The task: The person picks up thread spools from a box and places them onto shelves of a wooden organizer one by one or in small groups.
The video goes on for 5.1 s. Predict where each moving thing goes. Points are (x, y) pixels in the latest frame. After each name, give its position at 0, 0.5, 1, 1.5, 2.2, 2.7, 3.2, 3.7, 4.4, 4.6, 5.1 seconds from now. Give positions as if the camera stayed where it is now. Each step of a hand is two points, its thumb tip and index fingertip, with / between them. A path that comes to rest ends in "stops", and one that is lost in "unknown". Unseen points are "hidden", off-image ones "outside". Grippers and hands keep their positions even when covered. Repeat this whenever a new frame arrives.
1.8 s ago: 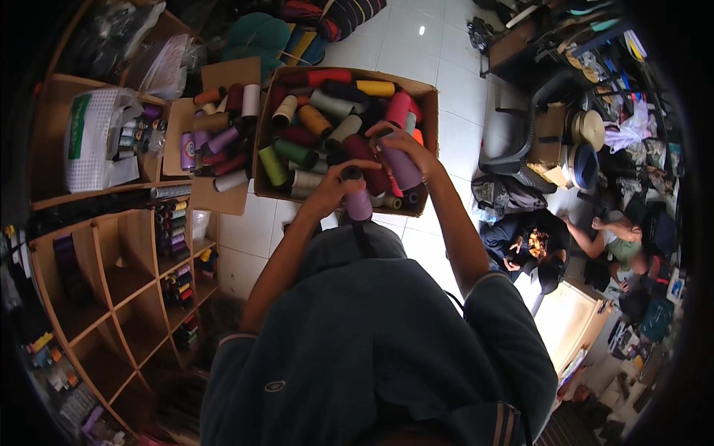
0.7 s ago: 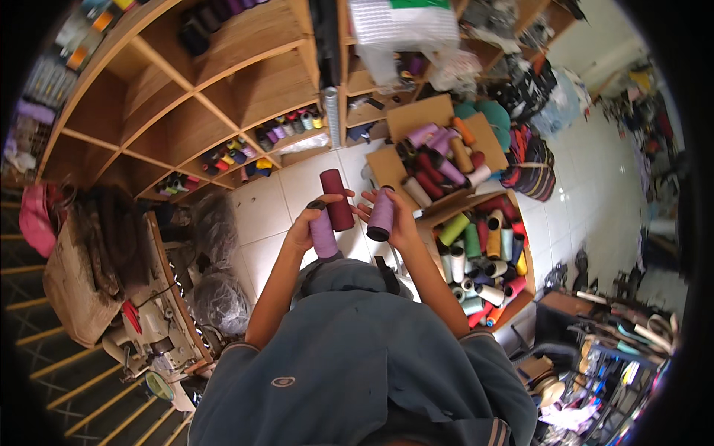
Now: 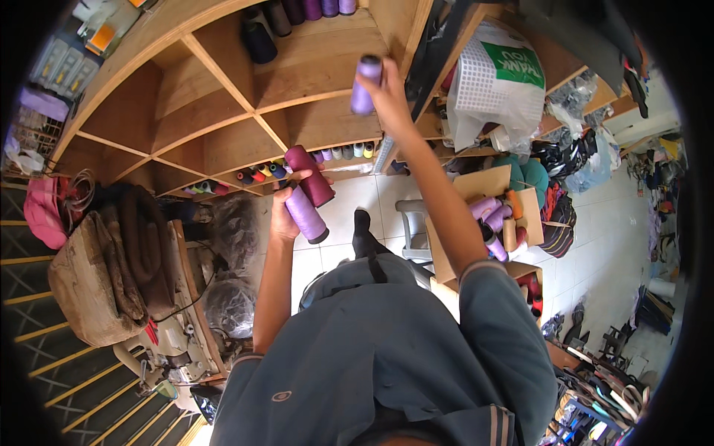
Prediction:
lavender thread spool: (366, 85) (368, 39) (368, 13) hidden hidden hidden hidden hidden hidden hidden hidden
lavender thread spool: (305, 214) (305, 169) (289, 152) (276, 128) (275, 72) (269, 82) (291, 52) (301, 45) (292, 64) (287, 66) (308, 35)
maroon thread spool: (309, 175) (306, 139) (298, 125) (289, 100) (310, 32) (298, 35) (285, 39) (273, 42) (273, 42) (273, 42) hidden
left hand: (285, 192)/(309, 172) (291, 163)/(314, 142) (289, 147)/(313, 132) (281, 117)/(309, 108) (281, 44)/(286, 49) (274, 53)/(280, 65) (304, 35)/(301, 43) (300, 23)/(304, 30) (292, 40)/(298, 48) (289, 44)/(294, 51) (320, 14)/(315, 15)
right hand: (357, 78)/(368, 63) (348, 18)/(359, 9) (357, 16)/(369, 8) (359, 9)/(374, 0) (310, 34)/(318, 28) (336, 3)/outside (351, 5)/outside (317, 32)/(319, 19) (289, 21)/(291, 12) (289, 24)/(290, 14) (317, 36)/(314, 28)

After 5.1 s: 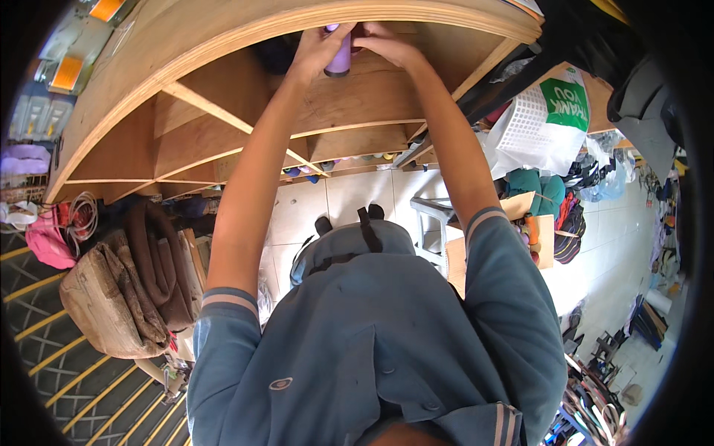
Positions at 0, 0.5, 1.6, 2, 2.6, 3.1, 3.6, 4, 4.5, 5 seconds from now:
lavender thread spool: (338, 52) hidden hidden (328, 23) stops
left hand: (350, 18)/(341, 15) (319, 14)/(312, 7) (296, 15)/(289, 6) (278, 19)/(271, 9) (271, 17)/(264, 8) (314, 17)/(307, 1) (345, 107)/(317, 82) (410, 202)/(404, 169) (480, 328)/(491, 327) (506, 344)/(515, 338)
right hand: (343, 40)/(338, 28) (351, 19)/(360, 7) (329, 27)/(335, 17) (327, 28)/(333, 19) (337, 38)/(350, 18) (352, 67)/(357, 47) (375, 107)/(392, 85) (464, 257)/(480, 248) (460, 351)/(469, 348) (484, 360)/(496, 356)

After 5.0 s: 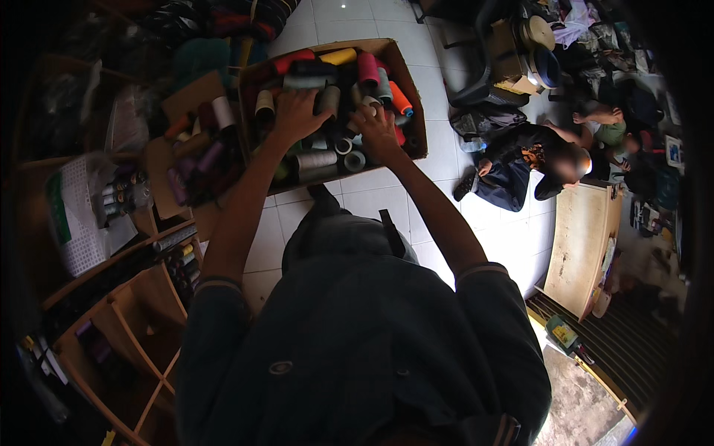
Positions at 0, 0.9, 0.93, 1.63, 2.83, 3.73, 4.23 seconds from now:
gray thread spool: (281, 129) (293, 107) (292, 104) (298, 116) (265, 351) (181, 374) (156, 371)
pale blue thread spool: (305, 81) (305, 81) (305, 81) (305, 90) (242, 334) (153, 362) (129, 359)
pale blue thread spool: (374, 142) (374, 142) (374, 142) (373, 144) (245, 288) (130, 336) (103, 331)
off-white thread spool: (369, 108) (348, 90) (347, 89) (347, 91) hidden hidden hidden
left hand: (325, 109)/(315, 94) (305, 99)/(298, 99) (303, 95)/(296, 96) (307, 93)/(296, 92) (255, 354)/(253, 337) (177, 381)/(173, 368) (150, 377)/(147, 365)
right hand: (362, 132)/(352, 117) (359, 109)/(358, 97) (359, 113)/(356, 102) (376, 150)/(366, 134) (219, 271)/(231, 282) (123, 324)/(133, 328) (98, 325)/(104, 324)

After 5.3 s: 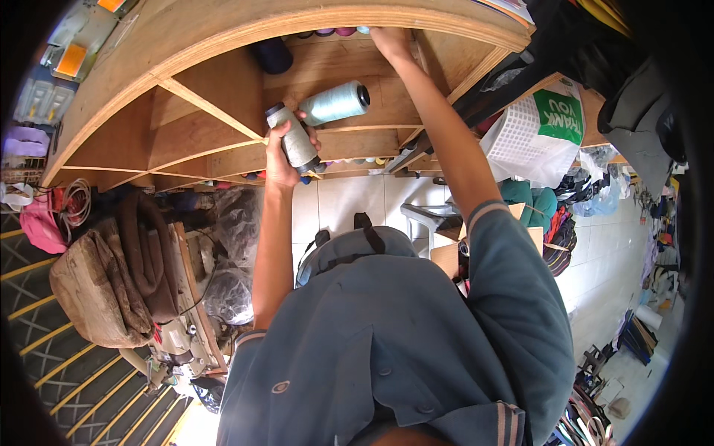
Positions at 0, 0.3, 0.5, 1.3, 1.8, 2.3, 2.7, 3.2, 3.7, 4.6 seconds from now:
gray thread spool: (292, 138) (300, 109) (306, 96) (292, 108) (310, 103) (314, 52) (315, 39) (297, 43) (303, 32) (303, 32)
pale blue thread spool: (334, 104) (348, 98) (362, 98) (390, 27) (395, 30) (392, 33) (392, 33) (392, 33) (395, 27) (401, 28)
left hand: (286, 121)/(304, 117) (308, 95)/(319, 90) (313, 81)/(327, 80) (305, 90)/(302, 87) (326, 93)/(311, 93) (323, 53)/(296, 51) (301, 60)/(271, 60) (296, 59)/(262, 57) (318, 69)/(297, 57) (334, 110)/(323, 85)
right hand: (359, 16)/(376, 6) (346, 107)/(345, 94) (360, 105)/(350, 96) (376, 26)/(402, 14) (389, 26)/(406, 19) (315, 75)/(330, 53) (308, 48)/(326, 24) (294, 47)/(304, 25) (378, 41)/(394, 32) (363, 102)/(375, 82)

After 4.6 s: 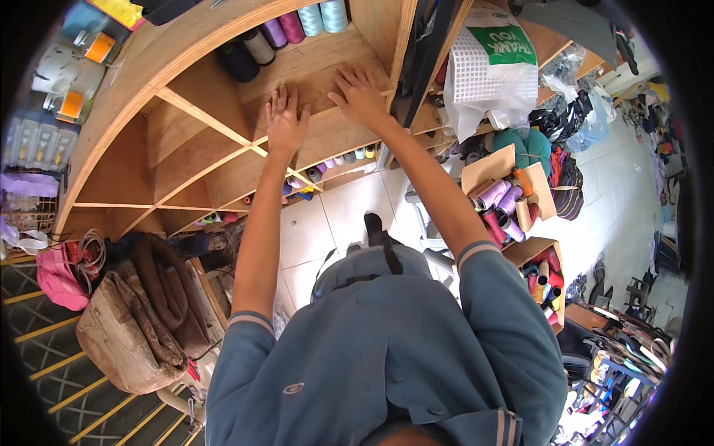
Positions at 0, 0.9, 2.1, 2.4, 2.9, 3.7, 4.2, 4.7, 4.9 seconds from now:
dark green thread spool: hidden (529, 302) (524, 294) (539, 297) (525, 288) (541, 291) (536, 298) (499, 315) (502, 319)
light beige thread spool: hidden (510, 314) (510, 314) (510, 314) (510, 314) (510, 314) (521, 317) (539, 324) (540, 323)
left hand: (310, 108)/(294, 90) (469, 251)/(480, 241) (518, 278)/(511, 271) (534, 282)/(528, 271) (522, 278)/(515, 259) (532, 280)/(527, 266) (521, 295)/(518, 279) (486, 314)/(493, 302) (491, 323)/(490, 304)
right hand: (332, 94)/(337, 74) (498, 268)/(510, 262) (525, 294)/(534, 291) (532, 296)/(544, 292) (534, 307)/(541, 309) (511, 322)/(518, 315) (524, 315)/(523, 312) (534, 317)/(545, 317) (533, 319)/(545, 321)

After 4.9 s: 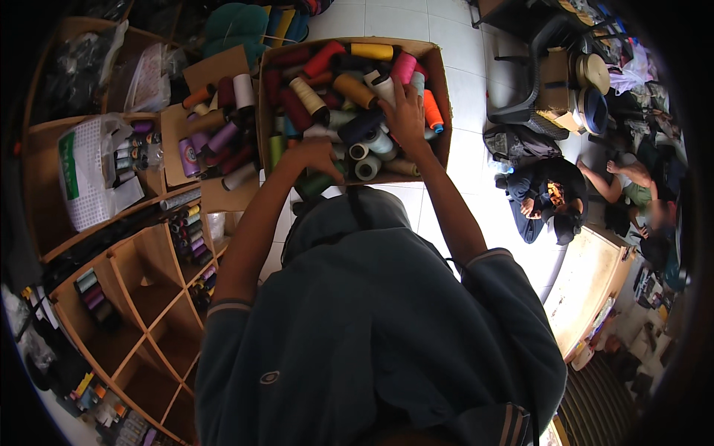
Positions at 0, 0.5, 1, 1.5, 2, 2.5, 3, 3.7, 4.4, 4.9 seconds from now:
dark green thread spool: (318, 182) (322, 173) (309, 157) (319, 167) (282, 180) (247, 206) (221, 253) (203, 330) (197, 289) (202, 249)
pale gray-green thread spool: hidden hidden hidden hidden (289, 157) (259, 186) (225, 236) (195, 321) (197, 276) (205, 230)
pale gray-green thread spool: (330, 172) (330, 172) (330, 172) (330, 172) (316, 171) (307, 175) (282, 205) (235, 269) (252, 237) (270, 194)
pair of pale blue-gray thread spools: (370, 157) (370, 157) (370, 157) (370, 157) (373, 157) (375, 154) (379, 152) (236, 234) (317, 141) (299, 152)
left hand: (338, 183)/(325, 167) (340, 164)/(324, 156) (313, 138)/(320, 146) (311, 144)/(323, 145) (259, 157)/(283, 147) (224, 189)/(248, 168) (208, 238)/(218, 216) (199, 316)/(195, 301) (188, 269)/(195, 252) (193, 233)/(202, 209)
right hand: (382, 101)/(397, 79) (368, 168)/(367, 153) (359, 177)/(368, 154) (363, 164)/(372, 137) (382, 163)/(374, 133) (386, 160)/(382, 135) (409, 148)/(406, 121) (260, 199)/(247, 188) (335, 127)/(349, 127) (326, 153)/(327, 129)

